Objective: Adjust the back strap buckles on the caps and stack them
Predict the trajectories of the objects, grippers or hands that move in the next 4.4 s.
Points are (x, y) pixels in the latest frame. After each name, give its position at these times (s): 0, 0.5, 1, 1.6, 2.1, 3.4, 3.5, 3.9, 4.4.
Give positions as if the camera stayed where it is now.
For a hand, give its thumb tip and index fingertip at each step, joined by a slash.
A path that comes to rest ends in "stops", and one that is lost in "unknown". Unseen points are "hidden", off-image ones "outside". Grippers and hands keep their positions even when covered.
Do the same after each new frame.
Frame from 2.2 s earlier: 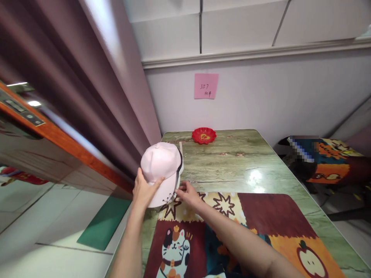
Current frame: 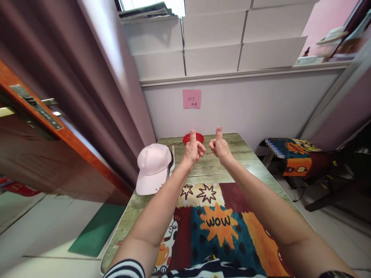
pink baseball cap: (154, 168) (154, 168) (154, 168) (157, 164) (158, 166) (203, 157) (204, 168) (206, 171) (204, 167)
left hand: (190, 130)/(205, 151) (191, 133)/(205, 152) (201, 195)/(200, 201) (159, 161)/(141, 155) (154, 158)/(145, 157) (199, 170)/(192, 162) (200, 181)/(193, 173) (189, 186)/(187, 178) (203, 174)/(207, 172)
right hand: (218, 130)/(211, 148) (215, 132)/(211, 150) (211, 176)/(213, 182) (212, 179)/(213, 183) (212, 179)/(213, 183) (218, 162)/(219, 154) (218, 169)/(220, 159) (224, 175)/(222, 170) (211, 182)/(204, 178)

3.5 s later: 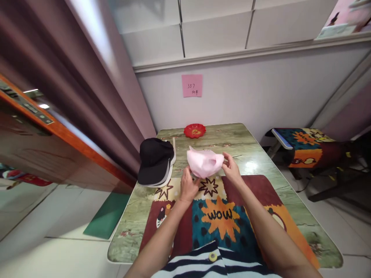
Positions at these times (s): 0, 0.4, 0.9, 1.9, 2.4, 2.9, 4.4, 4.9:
pink baseball cap: (205, 162) (207, 166) (205, 161) (200, 173) (202, 174) stops
left hand: (201, 175)/(193, 166) (189, 180)/(187, 172) (203, 168)/(208, 166) (201, 168)/(198, 167) (206, 171)/(203, 164) (202, 168)/(201, 164) (204, 168)/(201, 161) (203, 168)/(201, 161)
right hand: (220, 162)/(222, 152) (227, 170)/(224, 164) (212, 177)/(205, 172) (203, 168)/(203, 172) (204, 164)/(206, 169) stops

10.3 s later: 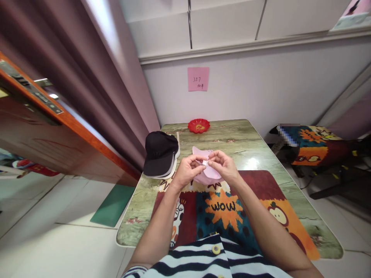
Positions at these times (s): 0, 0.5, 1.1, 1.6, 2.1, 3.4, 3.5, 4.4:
pink baseball cap: (208, 168) (207, 168) (206, 168) (205, 172) (205, 175) (205, 158) (205, 156) (213, 159)
left hand: (208, 167)/(207, 161) (207, 166)/(203, 164) (200, 162)/(198, 165) (201, 165)/(198, 170) (208, 174)/(205, 170) (202, 155)/(200, 155) (201, 155)/(199, 155) (217, 156)/(214, 156)
right hand: (208, 162)/(210, 159) (204, 168)/(204, 159) (204, 168)/(204, 162) (203, 172)/(204, 165) (208, 179)/(206, 166) (218, 160)/(231, 150) (216, 154)/(219, 145) (219, 155)/(219, 159)

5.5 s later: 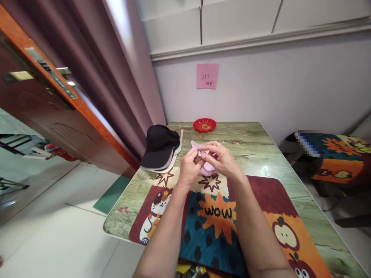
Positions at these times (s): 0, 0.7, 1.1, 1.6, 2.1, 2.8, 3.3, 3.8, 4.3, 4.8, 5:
left hand: (205, 157)/(204, 161) (207, 158)/(205, 157) (210, 160)/(201, 155) (208, 160)/(207, 155) (203, 157)/(204, 155) (207, 158)/(207, 151) (209, 159)/(208, 155) (211, 159)/(210, 155) stops
right hand: (203, 154)/(199, 151) (203, 156)/(201, 156) (205, 154)/(207, 156) (210, 150)/(212, 155) (209, 148)/(211, 153) (209, 146)/(211, 151) (210, 152)/(214, 156) (214, 155)/(217, 156) (214, 155)/(216, 157) stops

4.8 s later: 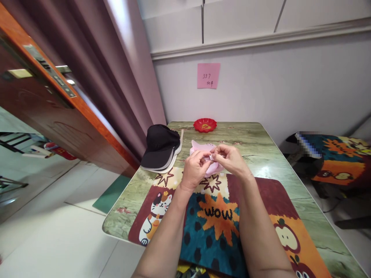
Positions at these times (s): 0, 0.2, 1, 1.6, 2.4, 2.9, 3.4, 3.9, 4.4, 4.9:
left hand: (210, 160)/(212, 157) (209, 161)/(212, 157) (210, 162)/(214, 158) (210, 161)/(212, 157) (209, 161)/(213, 156) (209, 160)/(212, 154) (211, 160)/(211, 155) (211, 160)/(210, 154) (208, 159)/(204, 154) (205, 160)/(200, 152)
right hand: (214, 156)/(216, 158) (213, 155)/(215, 158) (213, 159)/(216, 161) (212, 157)/(213, 158) (215, 157)/(213, 160) (212, 154)/(211, 157) (211, 155)/(212, 160) (210, 154)/(211, 158) (209, 155)/(208, 159) (208, 161)/(202, 155)

